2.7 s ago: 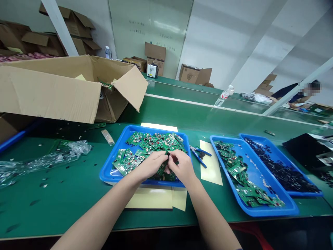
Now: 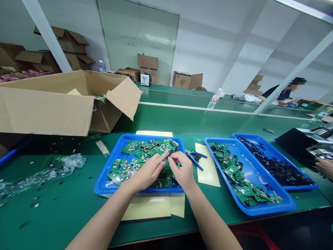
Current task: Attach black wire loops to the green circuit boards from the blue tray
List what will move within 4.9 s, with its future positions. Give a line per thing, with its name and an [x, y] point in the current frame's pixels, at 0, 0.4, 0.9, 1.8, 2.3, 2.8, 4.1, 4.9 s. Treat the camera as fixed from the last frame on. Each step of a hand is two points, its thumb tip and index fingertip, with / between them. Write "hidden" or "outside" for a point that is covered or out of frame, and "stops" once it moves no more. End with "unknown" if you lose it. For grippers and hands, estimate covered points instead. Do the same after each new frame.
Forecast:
left hand: [165, 163]/[170, 151] [158, 158]/[165, 144] [157, 157]/[167, 146] [164, 163]/[167, 153] [165, 163]/[169, 157] [167, 163]/[171, 165] [168, 166]/[169, 159] [160, 158]/[165, 151]
right hand: [171, 159]/[168, 162] [170, 155]/[166, 156] [165, 160]/[165, 161] [165, 159]/[167, 154] [168, 159]/[167, 160] [173, 156]/[169, 158] [170, 158]/[170, 161] [169, 157]/[167, 160]

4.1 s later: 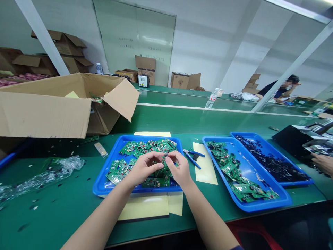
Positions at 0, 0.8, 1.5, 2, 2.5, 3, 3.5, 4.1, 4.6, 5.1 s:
curved black wire strip: [167, 157] [167, 158] [175, 168] [178, 166] [173, 143] [164, 147] [166, 148] [173, 139] [183, 139] [193, 138]
left hand: [164, 165]/[165, 159] [157, 158]/[161, 151] [158, 160]/[164, 153] [162, 165]/[168, 162] [162, 159]/[165, 161] [165, 160]/[166, 164] [163, 157]/[165, 162] [162, 157]/[164, 160] [160, 160]/[162, 155] [156, 151]/[155, 149]
right hand: [167, 157]/[167, 161] [166, 157]/[164, 159] [164, 160]/[166, 165] [165, 163]/[169, 167] [171, 155]/[175, 146] [168, 157]/[169, 149] [168, 157]/[170, 148] [170, 153]/[175, 140] unknown

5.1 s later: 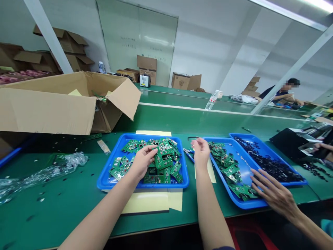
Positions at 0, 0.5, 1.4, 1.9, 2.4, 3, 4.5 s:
curved black wire strip: [193, 138] [167, 152] [166, 153] [176, 154] [170, 160] [170, 159] [177, 153]
green circuit board: hidden [162, 152] [163, 161] [159, 161] [162, 161] [162, 163] [164, 151]
left hand: [158, 149]/[157, 147] [160, 151]/[160, 144] [164, 158]/[166, 155] [161, 156]/[159, 143] [164, 160]/[166, 155] [164, 158]/[166, 157] [157, 149]/[161, 144]
right hand: [194, 140]/[194, 137] [168, 155]/[166, 154] [167, 155]/[167, 155] [172, 153]/[171, 155] [167, 161]/[167, 163] [166, 160]/[167, 162] [173, 151]/[172, 150]

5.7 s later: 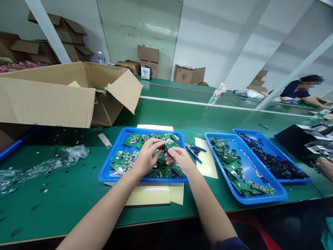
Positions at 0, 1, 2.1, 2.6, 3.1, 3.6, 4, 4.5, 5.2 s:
curved black wire strip: [170, 153] [165, 146] [171, 147] [177, 143] [172, 148] [171, 150] [169, 153] [169, 152] [173, 142]
left hand: [161, 150]/[167, 144] [164, 149]/[166, 145] [166, 152]/[168, 147] [168, 157]/[171, 151] [166, 155]/[170, 148] [162, 150]/[167, 144] [162, 151]/[168, 146] [166, 155]/[171, 149] [168, 152]/[167, 162]
right hand: [168, 149]/[166, 156] [169, 149]/[171, 146] [171, 149]/[171, 151] [179, 145]/[177, 142] [172, 148]/[173, 151] [173, 146]/[171, 149] [169, 152]/[170, 156] [167, 154]/[170, 157] [170, 151]/[174, 145]

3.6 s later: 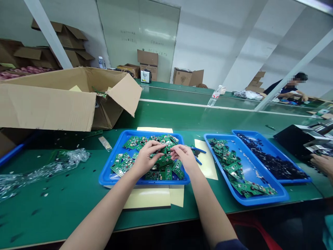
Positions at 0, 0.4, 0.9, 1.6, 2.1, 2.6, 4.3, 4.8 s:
curved black wire strip: [171, 152] [169, 155] [169, 154] [172, 144] [182, 140] hidden hidden hidden
green circuit board: [166, 151] [166, 154] [167, 156] [165, 158] [175, 150] hidden hidden hidden
left hand: [162, 153]/[167, 146] [162, 153]/[168, 148] [166, 157]/[170, 151] [168, 154]/[167, 164] [169, 151]/[170, 150] [168, 151]/[169, 151] unknown
right hand: [173, 148]/[171, 151] [168, 154]/[170, 158] [167, 156]/[170, 159] [170, 153]/[174, 147] [181, 146]/[182, 139] [237, 150]/[238, 144] [197, 158]/[203, 165] [174, 152]/[175, 154]

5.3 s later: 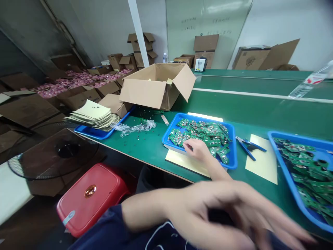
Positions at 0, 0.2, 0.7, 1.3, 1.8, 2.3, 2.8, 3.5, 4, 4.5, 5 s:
curved black wire strip: [190, 147] [193, 148] [174, 160] [174, 158] [175, 157] [175, 156] [177, 157] [281, 157] [235, 120] [228, 121] [220, 127]
left hand: [238, 221]/[252, 212] [181, 167]/[184, 162] [169, 162]/[167, 152] [170, 155]/[170, 151] [171, 154]/[171, 150] [171, 153]/[172, 149] [175, 149]/[174, 155] [174, 151]/[173, 154] [200, 168]/[198, 161] [206, 142]/[205, 140] [208, 141]/[202, 140]
right hand: [186, 146]/[184, 148] [185, 148]/[184, 150] [173, 163]/[172, 162] [171, 159]/[169, 159] [171, 158]/[170, 159] [172, 156]/[171, 157] [174, 158]/[173, 158] [315, 138]/[309, 140] [236, 118]/[237, 117] [228, 122]/[227, 121] [217, 129]/[215, 127]

